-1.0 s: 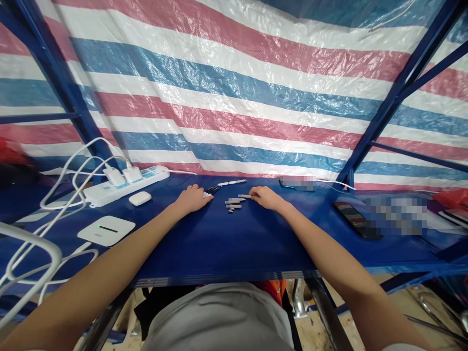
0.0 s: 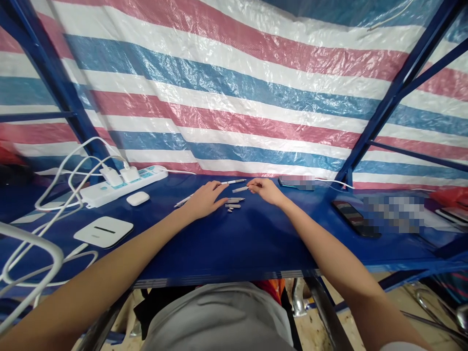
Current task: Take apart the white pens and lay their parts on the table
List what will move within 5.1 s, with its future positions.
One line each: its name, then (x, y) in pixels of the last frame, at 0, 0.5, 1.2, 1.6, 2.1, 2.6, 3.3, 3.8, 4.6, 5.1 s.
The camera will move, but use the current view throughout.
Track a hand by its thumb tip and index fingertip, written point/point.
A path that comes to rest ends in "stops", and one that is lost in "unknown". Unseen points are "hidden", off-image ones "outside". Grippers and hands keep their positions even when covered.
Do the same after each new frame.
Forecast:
grey pen cap: (241, 189) (235, 196) (233, 201) (234, 200) (233, 200) (231, 200) (232, 199) (233, 198) (229, 199) (228, 202)
left hand: (226, 199)/(228, 187) (228, 198)/(229, 198) (228, 206)/(230, 203) (230, 203)/(227, 206) (230, 204)/(227, 207) (229, 204)/(226, 207) (231, 205)/(225, 209) (231, 197)/(228, 209) (231, 196)/(224, 208) (228, 199)/(217, 210)
right hand: (249, 188)/(246, 189) (238, 194)/(237, 196) (234, 206)/(237, 207) (234, 205)/(238, 206) (235, 205)/(238, 206) (235, 202)/(235, 205) (235, 203)/(234, 206) (237, 201)/(234, 200) (243, 198)/(233, 196) (244, 202)/(233, 200)

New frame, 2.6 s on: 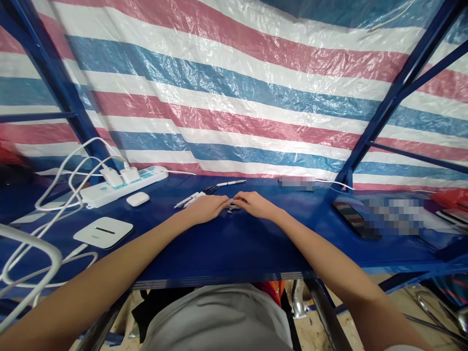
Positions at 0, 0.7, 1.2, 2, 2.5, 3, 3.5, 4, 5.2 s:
grey pen cap: (231, 200) (231, 200) (232, 198) (229, 199) (228, 202) (228, 193) (228, 193) (229, 197) (243, 196)
left hand: (229, 204)/(226, 208) (230, 205)/(225, 209) (230, 198)/(228, 210) (231, 196)/(224, 208) (228, 199)/(216, 210) (229, 191)/(227, 203) (229, 195)/(227, 201) (227, 198)/(229, 198) (224, 204)/(223, 208)
right hand: (234, 202)/(235, 205) (235, 204)/(234, 206) (237, 201)/(234, 200) (242, 198)/(233, 196) (244, 202)/(233, 200) (244, 201)/(240, 201) (241, 214)/(236, 215) (238, 216)/(233, 216) (249, 195)/(247, 195)

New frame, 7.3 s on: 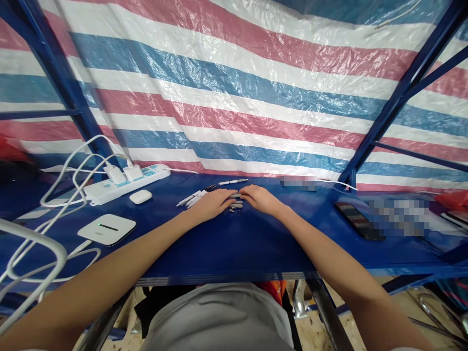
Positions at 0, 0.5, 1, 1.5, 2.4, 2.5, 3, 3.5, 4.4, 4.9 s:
left hand: (234, 200)/(238, 193) (233, 200)/(235, 199) (232, 199)/(234, 200) (232, 200)/(233, 201) (229, 193)/(231, 198) (229, 194)/(233, 195) (233, 199)/(233, 199) (228, 199)/(231, 198) (229, 203)/(231, 203) (209, 198)/(198, 194)
right hand: (242, 197)/(239, 195) (241, 201)/(241, 203) (239, 197)/(241, 203) (239, 199)/(238, 203) (247, 193)/(245, 192) (248, 194)/(245, 195) (249, 196)/(247, 198) (249, 211)/(247, 210) (248, 208)/(247, 209) (249, 195)/(246, 194)

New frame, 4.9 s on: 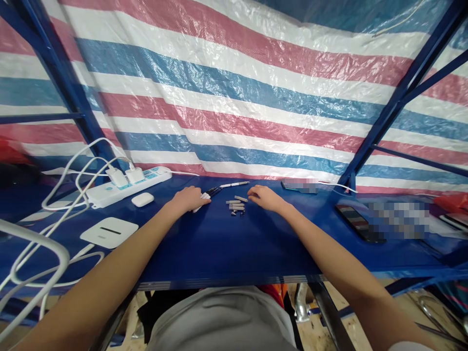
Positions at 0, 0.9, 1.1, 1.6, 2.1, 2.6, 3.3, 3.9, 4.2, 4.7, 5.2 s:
white pen with grey cap: (235, 184) (247, 187) (246, 190) (242, 193) (242, 194) (238, 197) (238, 197) (237, 194) (235, 194) (232, 193) (235, 198)
bunch of white pens: (204, 197) (219, 189) stops
left hand: (210, 200)/(199, 196) (221, 195)/(220, 189) (227, 193)/(227, 186) (220, 186)/(220, 181) (218, 189)/(217, 184) (236, 198)/(234, 199) (238, 203)/(233, 204) (233, 208)/(235, 207) stops
right hand: (250, 197)/(247, 195) (259, 191)/(258, 194) (259, 194)/(257, 196) (254, 195)/(253, 197) (254, 195)/(253, 197) (244, 199)/(241, 197) (247, 204)/(245, 202) (248, 208)/(245, 204) (250, 211)/(243, 206) (250, 211)/(245, 209) (248, 208)/(248, 210)

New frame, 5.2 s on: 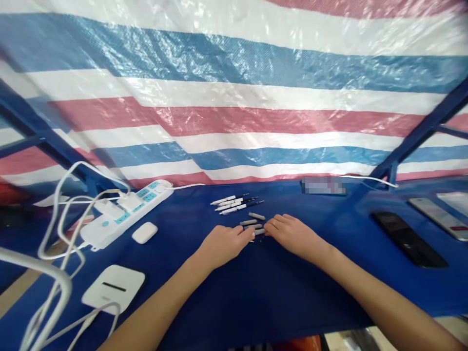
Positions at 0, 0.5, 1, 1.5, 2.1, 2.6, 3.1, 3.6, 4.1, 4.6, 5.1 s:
white pen with grey cap: (254, 232) (256, 230) (252, 227) (252, 226) (251, 225) (251, 226) (241, 242) (239, 229) (241, 227) (245, 224) (244, 221)
left hand: (251, 237)/(252, 231) (255, 235)/(257, 228) (250, 232)/(253, 224) (249, 229)/(252, 225) (248, 230)/(255, 222) (251, 227)/(254, 226) (249, 238)/(250, 248) (250, 234)/(247, 234) (251, 231)/(251, 227) (249, 228)/(251, 223) (246, 225)/(249, 219)
right hand: (269, 232)/(268, 232) (266, 237)/(269, 227) (270, 227)/(269, 235) (267, 227)/(266, 231) (267, 226)/(263, 224) (272, 227)/(262, 224) (276, 238)/(263, 236) (268, 227)/(262, 222) (273, 226)/(268, 223) (266, 226)/(259, 221) (269, 219)/(263, 215)

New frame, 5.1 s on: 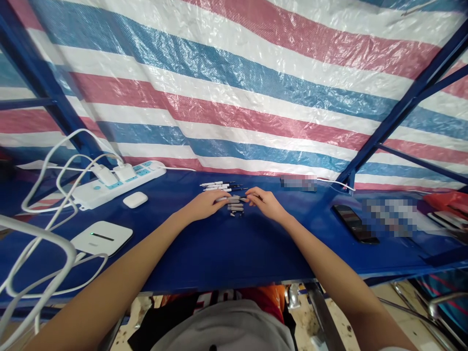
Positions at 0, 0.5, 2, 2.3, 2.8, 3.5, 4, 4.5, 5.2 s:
white pen with grey cap: (227, 199) (228, 200) (223, 194) (223, 194) (224, 191) (236, 199) (238, 197) stops
left hand: (229, 201)/(232, 199) (229, 201)/(232, 198) (222, 195)/(225, 194) (222, 196)/(223, 193) (221, 194)/(223, 193) (230, 202)/(235, 199) (234, 203)/(234, 199) (232, 206)/(234, 203) (233, 205)/(239, 200)
right hand: (249, 197)/(245, 196) (248, 199)/(242, 193) (248, 211)/(244, 210) (248, 210)/(245, 207) (250, 201)/(246, 198) (246, 204)/(243, 204) (245, 203)/(242, 198) (246, 204)/(243, 203) (248, 203)/(246, 201)

